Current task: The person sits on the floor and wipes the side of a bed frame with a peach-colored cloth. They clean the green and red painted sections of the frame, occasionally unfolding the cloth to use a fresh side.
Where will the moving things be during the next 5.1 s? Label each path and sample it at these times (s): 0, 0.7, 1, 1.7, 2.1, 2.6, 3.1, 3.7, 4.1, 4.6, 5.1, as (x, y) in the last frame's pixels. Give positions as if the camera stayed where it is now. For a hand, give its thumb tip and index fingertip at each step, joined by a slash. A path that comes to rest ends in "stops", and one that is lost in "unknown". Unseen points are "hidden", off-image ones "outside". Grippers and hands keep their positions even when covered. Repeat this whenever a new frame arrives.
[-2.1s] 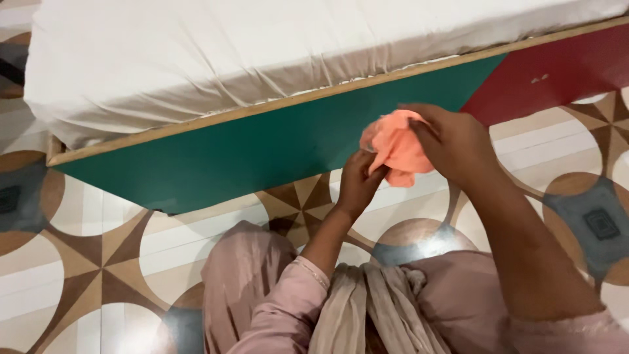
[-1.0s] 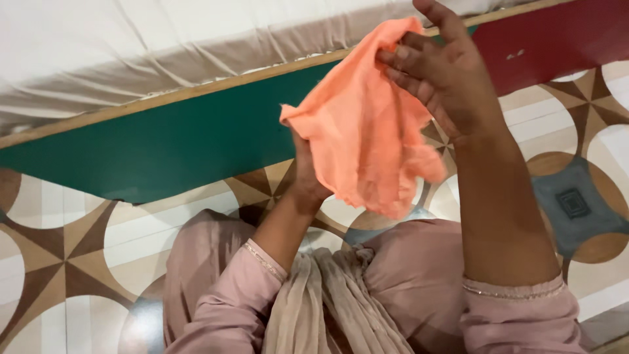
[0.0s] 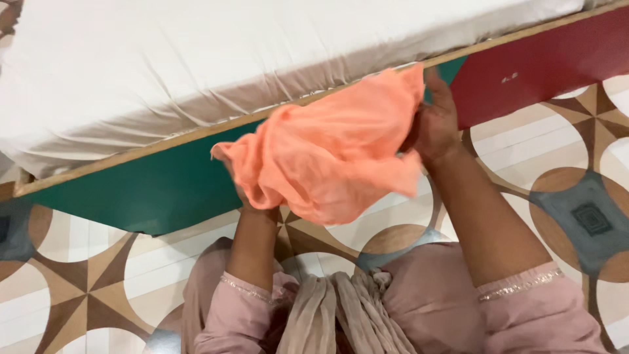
peach-colored cloth: (329, 149) (362, 154) (396, 149) (400, 154) (376, 143) (376, 154) (364, 154) (368, 157) (371, 126) (387, 135) (413, 148)
left hand: (250, 132)/(275, 132) (251, 160)/(272, 143) (283, 166)/(296, 165) (263, 168)/(300, 176) (278, 172)/(275, 154) (280, 171)/(269, 152) (281, 171)/(277, 166) (252, 154)/(253, 161) (312, 120)/(317, 109) (369, 120)/(349, 85) (354, 126)/(350, 122)
right hand: (419, 72)/(383, 72) (464, 96)/(451, 87) (484, 93)/(479, 81) (479, 104)/(470, 108) (470, 114)/(463, 116) (439, 139)/(461, 98) (450, 133)/(457, 124) (458, 132)/(456, 129) (425, 81)/(412, 74) (395, 100)/(383, 95) (445, 95)/(432, 78)

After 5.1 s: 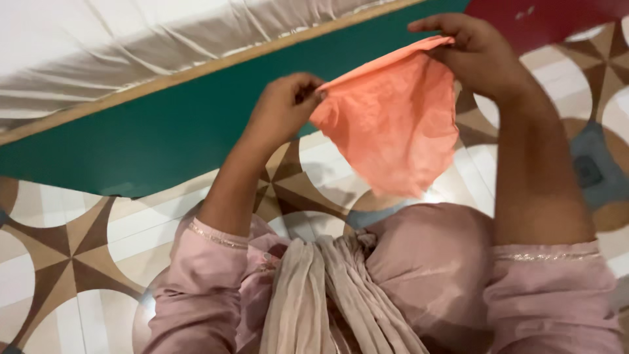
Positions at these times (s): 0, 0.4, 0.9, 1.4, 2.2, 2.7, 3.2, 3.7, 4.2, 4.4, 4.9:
peach-colored cloth: (393, 116) (419, 85) (421, 115) (393, 166) (378, 156) (372, 168) (363, 179) (359, 140) (299, 72) (297, 102) (226, 111)
left hand: (326, 95)/(322, 90) (374, 51)/(377, 48) (374, 149)/(382, 144) (354, 192)/(354, 187) (351, 142)/(335, 119) (345, 195)/(359, 166) (335, 199)/(345, 183) (307, 140)/(320, 126) (244, 113)/(261, 77) (244, 127)/(265, 101) (188, 174)/(186, 143)
right hand: (428, 52)/(413, 31) (484, 61)/(477, 56) (444, 171)/(438, 157) (418, 204)/(415, 199) (411, 157)/(439, 142) (371, 202)/(374, 173) (379, 205)/(367, 186) (401, 133)/(379, 134) (296, 99)/(275, 80) (301, 118)/(281, 106) (246, 117)/(218, 114)

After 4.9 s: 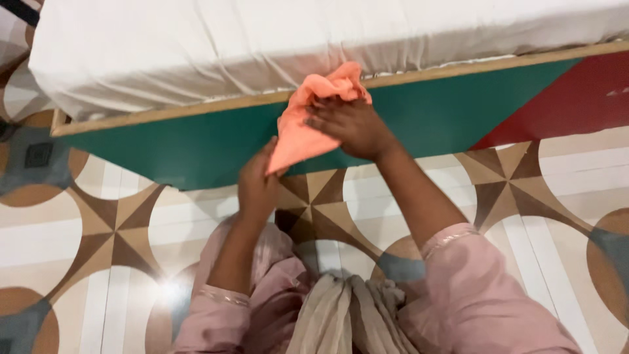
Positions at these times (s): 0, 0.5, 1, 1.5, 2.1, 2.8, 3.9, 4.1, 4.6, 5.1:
peach-colored cloth: (316, 116) (340, 159) (344, 110) (342, 101) (300, 124) (313, 116) (348, 113) (420, 92) (402, 96) (254, 120)
left hand: (269, 165)/(275, 137) (271, 159)/(276, 148) (305, 106)/(297, 83) (346, 100)/(349, 72) (311, 120)/(290, 114) (312, 115)/(312, 91) (365, 115)/(357, 84) (431, 105)/(439, 71) (392, 104)/(411, 77) (254, 121)/(244, 99)
right hand: (331, 125)/(309, 118) (368, 133)/(354, 126) (384, 87)/(384, 74) (352, 95)/(342, 80) (288, 108)/(279, 97) (315, 89)/(312, 82) (368, 94)/(363, 79) (453, 77)/(463, 53) (419, 78)/(449, 61) (261, 118)/(257, 89)

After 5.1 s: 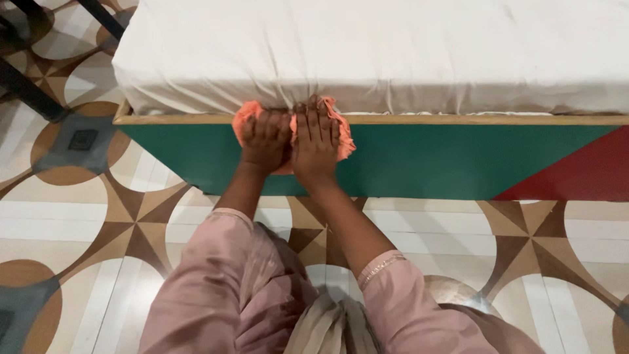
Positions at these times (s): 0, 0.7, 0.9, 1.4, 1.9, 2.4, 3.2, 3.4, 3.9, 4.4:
peach-colored cloth: (293, 134) (282, 131) (310, 129) (425, 130) (412, 129) (317, 131) (406, 135) (457, 132) (435, 133) (395, 131)
left hand: (292, 134)/(288, 113) (286, 133)/(262, 108) (310, 134)/(288, 108) (423, 137)/(415, 109) (399, 137)/(405, 113) (318, 130)/(309, 111) (407, 136)/(397, 109) (451, 137)/(450, 109) (428, 134)/(431, 112) (394, 142)/(392, 114)
right hand: (300, 132)/(303, 106) (295, 135)/(297, 108) (325, 131)/(328, 109) (446, 122)/(456, 107) (427, 119)/(440, 108) (323, 125)/(334, 107) (431, 122)/(429, 123) (491, 115)/(492, 111) (463, 111)/(468, 112) (415, 112)/(416, 115)

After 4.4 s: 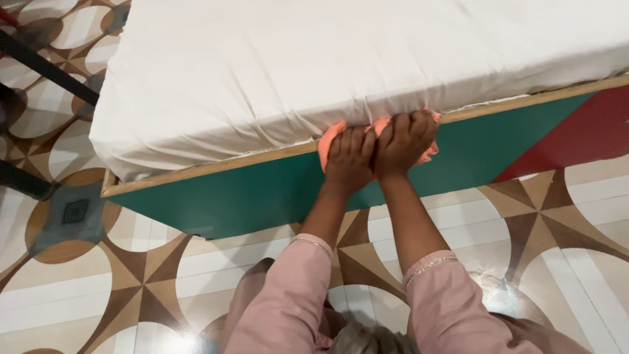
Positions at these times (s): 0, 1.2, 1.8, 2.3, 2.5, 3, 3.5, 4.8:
peach-colored cloth: (378, 142) (404, 141) (382, 145) (323, 158) (319, 157) (369, 152) (420, 147) (328, 156)
left hand: (380, 152)/(372, 127) (400, 148)/(399, 129) (377, 151)/(376, 125) (325, 160)/(313, 137) (324, 157)/(306, 137) (368, 156)/(369, 133) (417, 154)/(418, 126) (333, 157)/(314, 139)
right hand: (393, 121)/(395, 123) (418, 135)/(426, 118) (389, 127)/(391, 122) (326, 140)/(334, 131) (323, 143)/(329, 132) (378, 135)/(380, 124) (438, 119)/(437, 120) (337, 146)/(340, 134)

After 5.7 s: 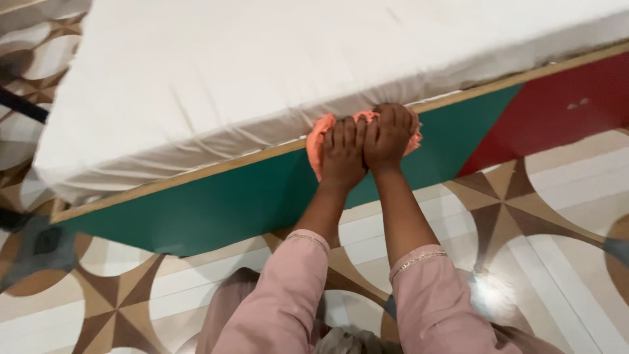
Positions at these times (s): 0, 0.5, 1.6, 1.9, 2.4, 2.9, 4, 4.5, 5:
peach-colored cloth: (364, 141) (276, 162) (218, 175) (285, 152) (358, 137) (275, 162) (395, 113) (359, 179) (314, 189)
left hand: (363, 148)/(362, 119) (277, 164)/(265, 144) (221, 178)/(201, 161) (293, 150)/(267, 139) (356, 141)/(348, 116) (267, 174)/(264, 146) (399, 126)/(424, 113) (386, 161)/(396, 145) (324, 194)/(331, 183)
right hand: (372, 117)/(374, 111) (276, 148)/(284, 133) (248, 171)/(243, 153) (311, 146)/(308, 129) (368, 108)/(379, 113) (273, 148)/(291, 136) (427, 116)/(453, 109) (373, 166)/(381, 160) (339, 184)/(330, 175)

